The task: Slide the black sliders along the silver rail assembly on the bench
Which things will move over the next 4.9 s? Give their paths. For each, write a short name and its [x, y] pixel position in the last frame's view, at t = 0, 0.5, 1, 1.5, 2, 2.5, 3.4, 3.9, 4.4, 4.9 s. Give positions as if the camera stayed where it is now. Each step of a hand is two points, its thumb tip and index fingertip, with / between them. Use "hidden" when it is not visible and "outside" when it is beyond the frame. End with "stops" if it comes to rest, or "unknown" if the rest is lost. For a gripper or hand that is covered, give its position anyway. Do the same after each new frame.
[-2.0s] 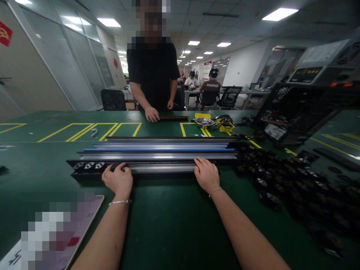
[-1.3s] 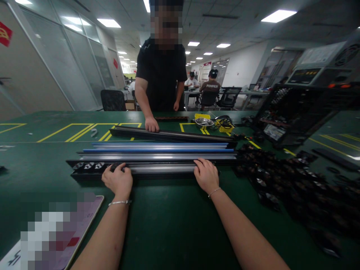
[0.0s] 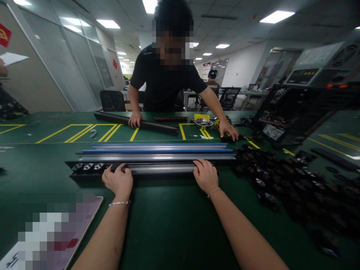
black slider block with metal plate: [114, 168] [116, 167] [116, 167] [118, 167] [118, 167] [119, 168] [122, 167] [124, 167] stops
left hand: [125, 168]/[124, 165] [126, 168]/[126, 165] [127, 168]/[126, 165] [127, 168]/[127, 165] [128, 168]/[127, 165] [128, 168]/[128, 165] [130, 168]/[130, 165] [131, 168]/[132, 165] stops
right hand: [196, 167]/[193, 162] [196, 168]/[194, 162] [196, 168]/[194, 161] [196, 167]/[194, 162] [195, 167]/[193, 162] [195, 167]/[193, 163] [196, 168]/[197, 173] [195, 168]/[198, 174] [189, 175]/[197, 174] [189, 174]/[197, 174]

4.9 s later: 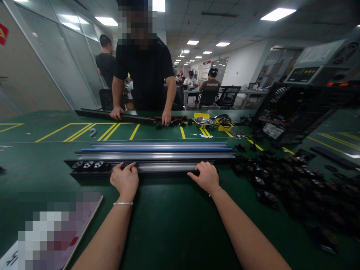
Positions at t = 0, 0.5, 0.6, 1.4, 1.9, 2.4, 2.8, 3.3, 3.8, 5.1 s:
black slider block with metal plate: [125, 165] [126, 165] [126, 165] [128, 164] [130, 165] [131, 164] [131, 164] [133, 165] [135, 165] [137, 165]

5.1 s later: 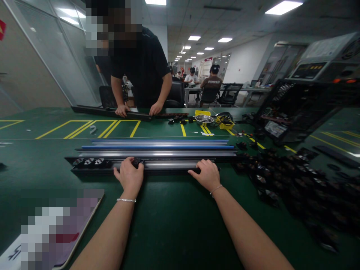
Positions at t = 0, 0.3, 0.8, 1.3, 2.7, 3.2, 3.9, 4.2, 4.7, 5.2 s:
black slider block with metal plate: [137, 163] [138, 162] [138, 162] [139, 162] [141, 163] [142, 163] [143, 163] [143, 162] [145, 163] [147, 163]
left hand: [139, 163]/[134, 158] [139, 163]/[134, 159] [140, 163]/[134, 159] [140, 163]/[134, 159] [142, 163]/[137, 159] [143, 163]/[138, 159] [144, 163]/[139, 159] [145, 163]/[139, 159] [146, 163]/[140, 159] [148, 163]/[142, 159]

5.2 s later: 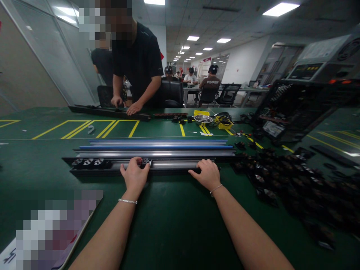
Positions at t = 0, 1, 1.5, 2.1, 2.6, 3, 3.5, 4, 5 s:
black slider block with metal plate: [146, 163] [149, 162] [151, 162] [152, 162] stops
left hand: [147, 163]/[141, 160] [152, 163]/[145, 160] [153, 163]/[148, 160] [154, 164]/[149, 161] stops

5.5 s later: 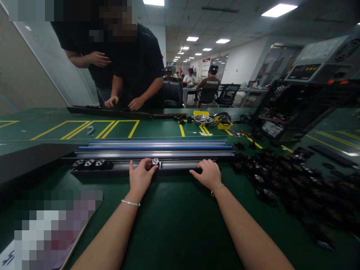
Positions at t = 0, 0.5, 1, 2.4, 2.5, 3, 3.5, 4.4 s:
black slider block with metal plate: [156, 163] [157, 163] [159, 163] [161, 163] [162, 163] [163, 163] stops
left hand: [156, 165]/[152, 162] [156, 166]/[154, 162] [157, 167]/[156, 162] [158, 167]/[156, 165] [158, 167]/[157, 165] [159, 168]/[158, 165] stops

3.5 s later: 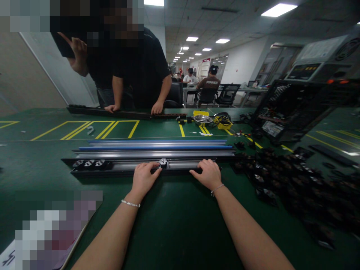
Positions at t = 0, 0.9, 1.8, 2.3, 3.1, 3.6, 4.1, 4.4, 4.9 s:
black slider block with metal plate: [164, 164] [165, 163] [167, 163] [168, 163] [170, 163] [172, 163] stops
left hand: [160, 169]/[159, 165] [161, 170]/[160, 165] [162, 171]/[162, 165] [162, 172]/[163, 165] [162, 175]/[165, 165] stops
right hand: [191, 170]/[199, 171] [191, 170]/[199, 171] [191, 171]/[199, 171] [191, 170]/[199, 170] [182, 168]/[181, 160] [170, 165]/[173, 158] stops

